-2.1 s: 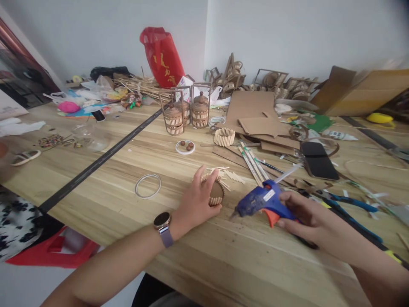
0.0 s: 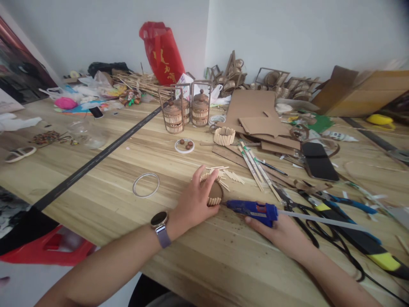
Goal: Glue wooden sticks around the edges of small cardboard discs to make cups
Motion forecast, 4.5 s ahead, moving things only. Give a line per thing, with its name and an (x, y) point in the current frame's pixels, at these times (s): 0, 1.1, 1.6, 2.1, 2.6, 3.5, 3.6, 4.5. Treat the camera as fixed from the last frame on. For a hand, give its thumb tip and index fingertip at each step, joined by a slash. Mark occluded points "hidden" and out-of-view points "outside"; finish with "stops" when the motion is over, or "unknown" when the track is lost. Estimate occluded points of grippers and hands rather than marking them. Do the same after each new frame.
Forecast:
blue hot glue gun: (256, 211) (256, 210) (255, 210) (263, 210) (258, 218) (254, 223) stops
short wooden stick: hidden hidden hidden hidden hidden hidden (233, 183) (226, 200)
right hand: (244, 216)/(239, 211) (245, 216)/(241, 213) (245, 216)/(242, 213) (254, 215)/(255, 223) (256, 212)/(271, 226) (237, 187)/(237, 194) (235, 188)/(236, 192) (230, 200)/(226, 202)

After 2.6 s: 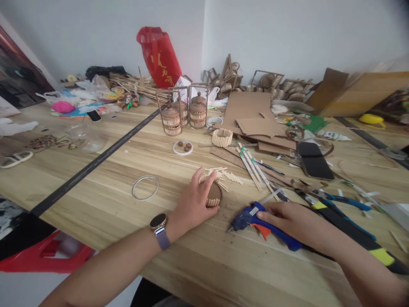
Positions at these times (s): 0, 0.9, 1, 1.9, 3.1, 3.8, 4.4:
short wooden stick: hidden hidden (231, 184) (225, 200) (220, 202) hidden hidden
right hand: (254, 212)/(270, 226) (235, 188)/(236, 194) (233, 188)/(234, 193) (229, 201)/(225, 203) (224, 201)/(222, 205) (226, 197)/(220, 194) (268, 238)/(272, 235)

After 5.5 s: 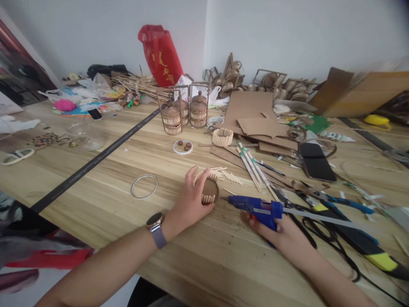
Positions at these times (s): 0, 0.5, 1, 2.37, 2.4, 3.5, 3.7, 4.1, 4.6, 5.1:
blue hot glue gun: (261, 210) (253, 215) (250, 216) (248, 216) (248, 216) (249, 216) (249, 215) (249, 215) (261, 221) (254, 233)
right hand: (245, 217)/(246, 216) (243, 221)/(240, 219) (240, 222)/(237, 218) (239, 222)/(237, 218) (239, 222)/(237, 218) (239, 221)/(237, 218) (239, 221)/(236, 216) (239, 221)/(237, 217) (255, 232)/(259, 239) (254, 206)/(261, 213)

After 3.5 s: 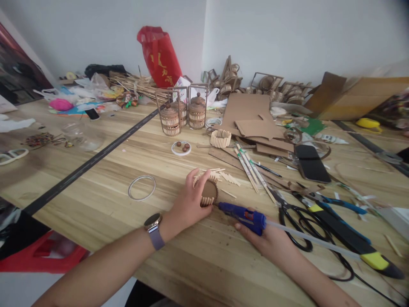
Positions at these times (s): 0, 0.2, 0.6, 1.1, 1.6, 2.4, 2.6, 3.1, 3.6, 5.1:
blue hot glue gun: (246, 217) (246, 216) (246, 216) (258, 222) (251, 234) (251, 234) (251, 234) (251, 234) (251, 234) hidden
short wooden stick: hidden hidden hidden hidden hidden (230, 190) (223, 198) (216, 201) (215, 201) hidden
right hand: (237, 222)/(235, 219) (237, 222)/(234, 217) (237, 222)/(234, 218) (252, 233)/(256, 240) (252, 207)/(258, 214) (235, 196)/(231, 199) (228, 199)/(222, 203) (219, 201)/(215, 206) (217, 199)/(215, 206) unknown

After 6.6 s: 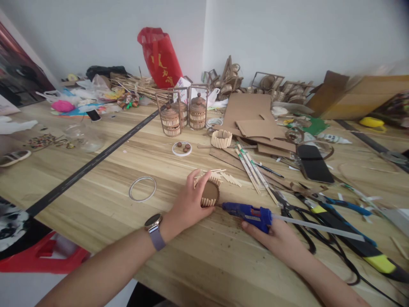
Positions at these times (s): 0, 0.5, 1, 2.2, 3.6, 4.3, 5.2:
blue hot glue gun: (251, 214) (249, 214) (249, 215) (249, 215) (252, 236) stops
short wooden stick: hidden hidden hidden hidden (233, 172) (222, 201) (217, 203)
right hand: (241, 221)/(235, 216) (240, 220)/(233, 212) (240, 220)/(233, 215) (240, 220)/(234, 214) (238, 178)/(233, 179) (229, 202)/(226, 203) (221, 202)/(219, 205)

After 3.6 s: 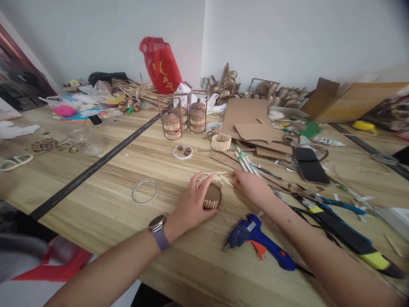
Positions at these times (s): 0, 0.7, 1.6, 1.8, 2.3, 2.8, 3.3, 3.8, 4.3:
blue hot glue gun: (252, 233) (252, 233) (252, 233) (252, 233) (252, 233) (252, 233) (253, 233) (261, 208) (264, 209)
short wooden stick: (233, 174) (223, 202) (218, 204) (217, 205) (218, 204) (217, 204) hidden hidden hidden
right hand: (237, 180)/(233, 181) (229, 203)/(226, 204) (221, 204)/(220, 207) (221, 204)/(220, 207) (222, 204)/(221, 208) (222, 203)/(218, 202) (268, 251)/(264, 244) (264, 227)/(268, 222) (251, 218)/(247, 219)

